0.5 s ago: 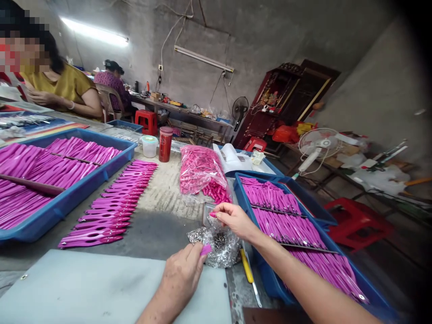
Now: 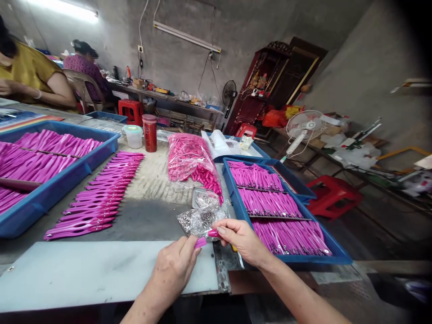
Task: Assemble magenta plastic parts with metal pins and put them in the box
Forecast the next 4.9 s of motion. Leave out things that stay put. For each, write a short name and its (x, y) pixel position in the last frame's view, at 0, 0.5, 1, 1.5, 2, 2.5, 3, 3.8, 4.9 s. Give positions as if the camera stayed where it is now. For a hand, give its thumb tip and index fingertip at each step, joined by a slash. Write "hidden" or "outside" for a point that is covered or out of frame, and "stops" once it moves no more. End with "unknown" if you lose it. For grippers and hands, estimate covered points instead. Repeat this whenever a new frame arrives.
magenta plastic handle: (200, 242) (203, 250) (207, 253) (208, 258) (208, 263) (208, 267) (210, 270) (211, 273) (208, 270)
dark pink plastic tip: (213, 234) (216, 243) (218, 250) (218, 256) (219, 259) (216, 265) (219, 269) (218, 273) (214, 268)
left hand: (197, 248)/(198, 242) (201, 255)/(202, 249) (204, 259)/(204, 255) (205, 264)/(205, 260) (206, 268)/(207, 264) (209, 272)/(209, 276) (209, 276)/(208, 275) (209, 278)/(208, 277) (207, 274)/(206, 273)
right hand: (217, 227)/(211, 233) (219, 238)/(213, 242) (222, 244)/(216, 249) (222, 251)/(216, 256) (222, 253)/(217, 260) (219, 257)/(212, 264) (218, 271)/(211, 270) (217, 276)/(208, 274) (212, 271)/(205, 269)

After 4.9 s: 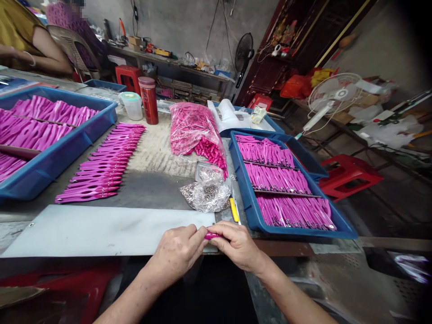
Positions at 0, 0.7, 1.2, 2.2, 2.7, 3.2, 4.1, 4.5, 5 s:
magenta plastic handle: (207, 236) (197, 220) (196, 220) (196, 220) (196, 221) (196, 220) (198, 226) (198, 225) (196, 218)
dark pink plastic tip: (213, 235) (204, 219) (204, 219) (204, 220) (203, 220) (203, 220) (206, 226) (205, 225) (203, 217)
small metal pin: hidden hidden hidden hidden hidden hidden (213, 223) (213, 222) (210, 215)
left hand: (205, 239)/(205, 238) (194, 223)/(193, 223) (194, 223)/(193, 224) (195, 224)/(192, 225) (195, 223)/(192, 226) (195, 224)/(192, 226) (197, 229)/(193, 231) (197, 227)/(193, 229) (192, 221)/(191, 222)
right hand: (210, 237)/(203, 235) (214, 194)/(209, 194) (210, 193)/(208, 196) (209, 193)/(208, 195) (210, 192)/(209, 195) (212, 192)/(210, 197) (214, 217)/(213, 225) (213, 217)/(213, 225) (209, 219)/(211, 225)

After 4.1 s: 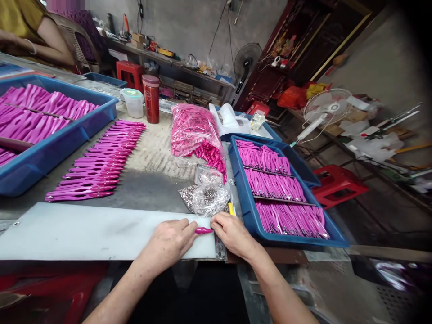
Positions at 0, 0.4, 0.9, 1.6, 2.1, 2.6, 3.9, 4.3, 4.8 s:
magenta plastic handle: (198, 230) (197, 229) (195, 222) (195, 222) (195, 225) stops
dark pink plastic tip: (205, 230) (205, 230) (202, 221) (203, 222) (198, 224) (198, 227) (203, 225) stops
small metal pin: (212, 228) (212, 227) (209, 219) (211, 220) (200, 221) (199, 223) hidden hidden hidden
left hand: (197, 233)/(192, 235) (196, 231)/(192, 233) (192, 225)/(190, 226) (192, 226)/(190, 227) stops
right hand: (213, 222)/(212, 229) (212, 222)/(212, 229) (208, 223)/(210, 229) (214, 220)/(214, 228) (202, 220)/(200, 226) (202, 220)/(199, 227) (214, 201)/(210, 204) (208, 196)/(208, 201) (210, 195)/(208, 199)

